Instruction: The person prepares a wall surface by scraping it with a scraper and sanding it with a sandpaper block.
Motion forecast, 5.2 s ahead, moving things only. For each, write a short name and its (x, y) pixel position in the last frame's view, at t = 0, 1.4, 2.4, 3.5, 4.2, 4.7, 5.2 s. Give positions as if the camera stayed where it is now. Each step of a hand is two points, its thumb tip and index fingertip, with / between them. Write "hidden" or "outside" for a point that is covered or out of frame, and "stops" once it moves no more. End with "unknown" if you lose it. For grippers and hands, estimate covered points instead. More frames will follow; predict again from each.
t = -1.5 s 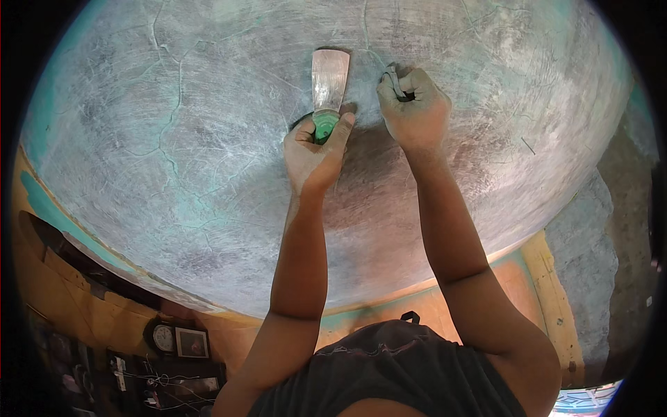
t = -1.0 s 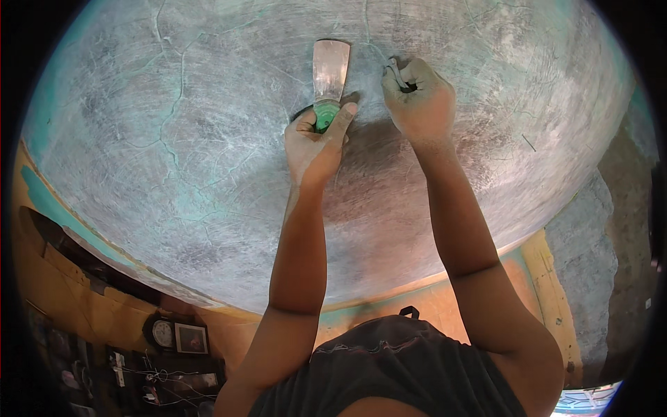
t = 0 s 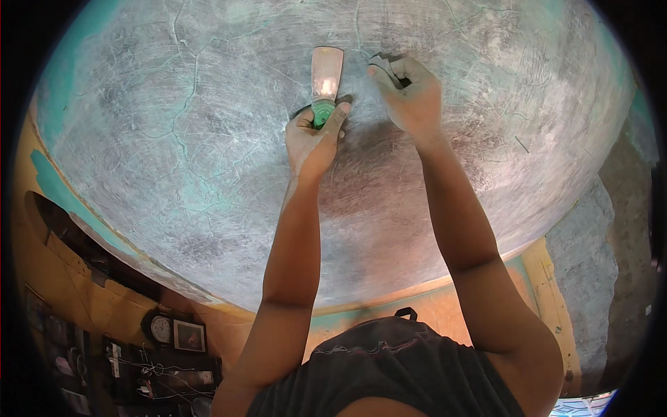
metal scraper with green handle: (325, 91) (391, 174) (419, 180) (408, 184) (447, 200) (453, 198) (430, 149)
folded sandpaper: (388, 70) (416, 210) (428, 202) (427, 206) (454, 198) (471, 174) (463, 127)
left hand: (349, 107)/(343, 115) (421, 202)/(400, 198) (434, 209)/(426, 192) (424, 213)/(416, 196) (446, 224)/(450, 201) (455, 219)/(458, 208) (448, 166)/(439, 169)
right hand: (377, 73)/(385, 77) (427, 199)/(421, 196) (428, 204)/(432, 193) (448, 194)/(454, 189) (457, 197)/(455, 179) (463, 184)/(469, 167) (451, 140)/(470, 118)

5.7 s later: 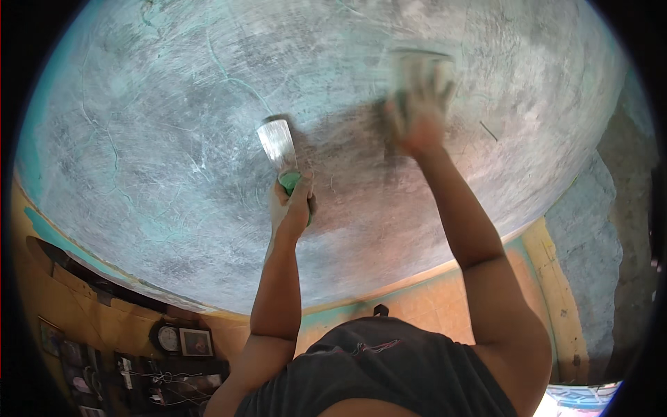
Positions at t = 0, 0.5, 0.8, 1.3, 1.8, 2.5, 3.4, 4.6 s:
metal scraper with green handle: (285, 162) (288, 163) (294, 166) (294, 175) (287, 177) (292, 171) (292, 171) (287, 175)
folded sandpaper: (420, 77) (425, 73) (425, 71) (424, 72) (424, 75) (415, 77) (414, 75) (371, 103)
left hand: (311, 171)/(306, 178) (288, 175)/(300, 178) (296, 177)/(307, 178) (296, 187)/(306, 189) (290, 190)/(298, 189) (295, 184)/(303, 183) (294, 180)/(305, 183) (289, 181)/(300, 193)
right hand: (368, 100)/(385, 62) (400, 96)/(413, 56) (420, 82)/(416, 52) (427, 84)/(414, 60) (425, 91)/(403, 60) (395, 112)/(397, 57) (384, 104)/(401, 49) (334, 119)/(379, 74)

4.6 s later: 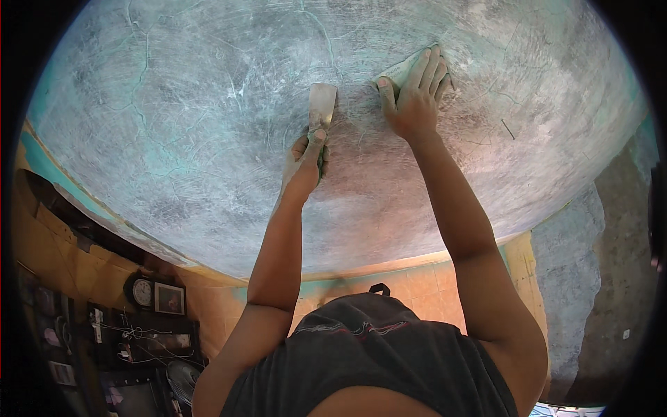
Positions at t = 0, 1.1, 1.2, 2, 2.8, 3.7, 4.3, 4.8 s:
metal scraper with green handle: (319, 123) (308, 139) (308, 141) (335, 156) (353, 149) (351, 152) (342, 151) (311, 143)
folded sandpaper: (415, 76) (370, 113) (371, 113) (378, 115) (435, 159) (448, 129) (448, 165) (455, 153)
left hand: (322, 129)/(327, 144) (310, 148)/(316, 162) (311, 150)/(316, 164) (346, 158)/(344, 166) (359, 156)/(350, 168) (357, 158)/(347, 171) (347, 159)/(341, 173) (313, 149)/(321, 157)
right hand: (378, 81)/(427, 53) (344, 127)/(377, 93) (344, 127)/(377, 94) (354, 127)/(392, 82) (411, 156)/(451, 152) (427, 122)/(464, 124) (435, 154)/(463, 161) (447, 133)/(469, 148)

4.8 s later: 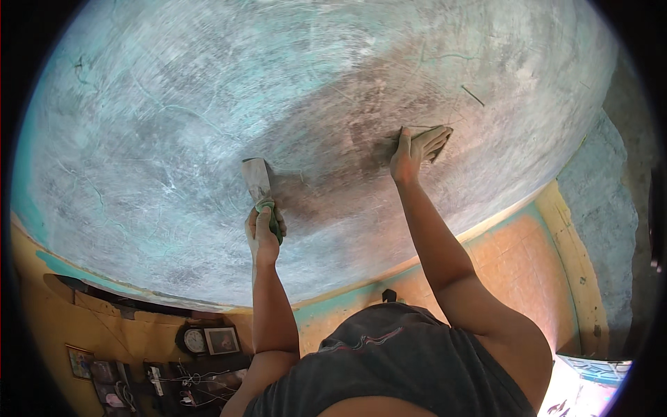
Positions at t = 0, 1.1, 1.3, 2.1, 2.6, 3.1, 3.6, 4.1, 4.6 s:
metal scraper with green handle: (263, 195) (275, 176) (275, 176) (277, 163) (300, 157) (303, 160) (288, 155) (251, 129) (257, 108)
folded sandpaper: (425, 142) (376, 118) (364, 113) (385, 106) (398, 93) (419, 79) (416, 57) outside outside
left hand: (265, 201)/(278, 203) (277, 188)/(284, 190) (276, 187)/(284, 189) (281, 173)/(286, 180) (301, 166)/(305, 176) (308, 172)/(311, 181) (291, 165)/(297, 173) (249, 148)/(261, 148) (255, 122)/(268, 123)

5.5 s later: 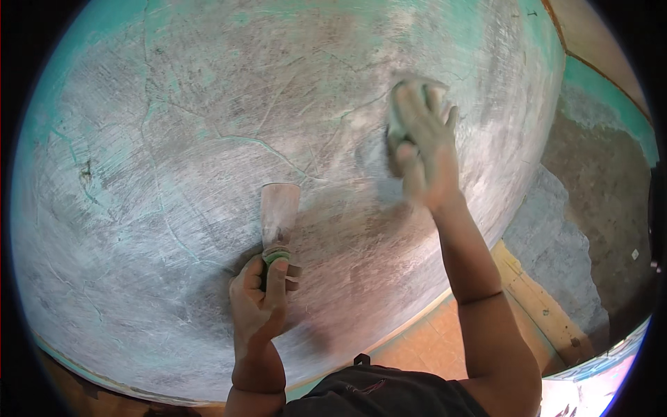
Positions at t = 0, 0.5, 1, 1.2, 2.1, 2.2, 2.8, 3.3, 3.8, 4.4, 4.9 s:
metal scraper with green handle: (277, 238) (277, 240) (281, 232) (277, 232) (288, 227) (284, 230) (290, 229) (283, 230) (283, 236) stops
folded sandpaper: (414, 113) (420, 109) (406, 112) (376, 133) (422, 100) (387, 125) (404, 111) (403, 94) (414, 118) (441, 107) (427, 98)
left hand: (280, 259)/(287, 258) (280, 257)/(287, 258) (285, 252)/(291, 252) (286, 250)/(292, 249) (291, 248)/(297, 246) (290, 248)/(296, 245) (292, 249)/(296, 246) (287, 252)/(291, 247) (287, 256)/(292, 251) (284, 256)/(288, 251) (281, 259)/(283, 252)
right hand: (389, 148)/(398, 91) (378, 151)/(384, 94) (373, 149)/(386, 85) (366, 160)/(378, 93) (379, 145)/(385, 79) (376, 152)/(377, 88) (371, 155)/(386, 86) (373, 139)/(384, 74) (384, 152)/(392, 88) (382, 151)/(396, 82) (376, 149)/(373, 78)

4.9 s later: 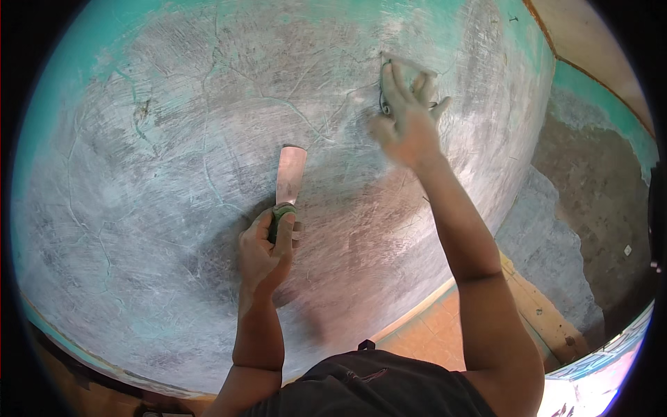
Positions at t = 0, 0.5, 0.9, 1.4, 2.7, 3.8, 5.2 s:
metal scraper with green handle: (287, 196) (280, 194) (278, 193) (279, 182) (280, 191) (332, 160) (325, 159)
folded sandpaper: (404, 84) (394, 88) (369, 104) (356, 111) (421, 80) (431, 81) (381, 63)
left hand: (287, 214)/(288, 213) (284, 213)/(286, 211) (284, 210)/(289, 212) (287, 199)/(289, 206) (286, 203)/(289, 210) (337, 178)/(329, 184) (332, 177)/(324, 184)
right hand: (366, 125)/(364, 71) (362, 120)/(362, 73) (351, 134)/(348, 84) (345, 137)/(341, 84) (396, 90)/(415, 60) (398, 89)/(438, 59) (354, 100)/(374, 45)

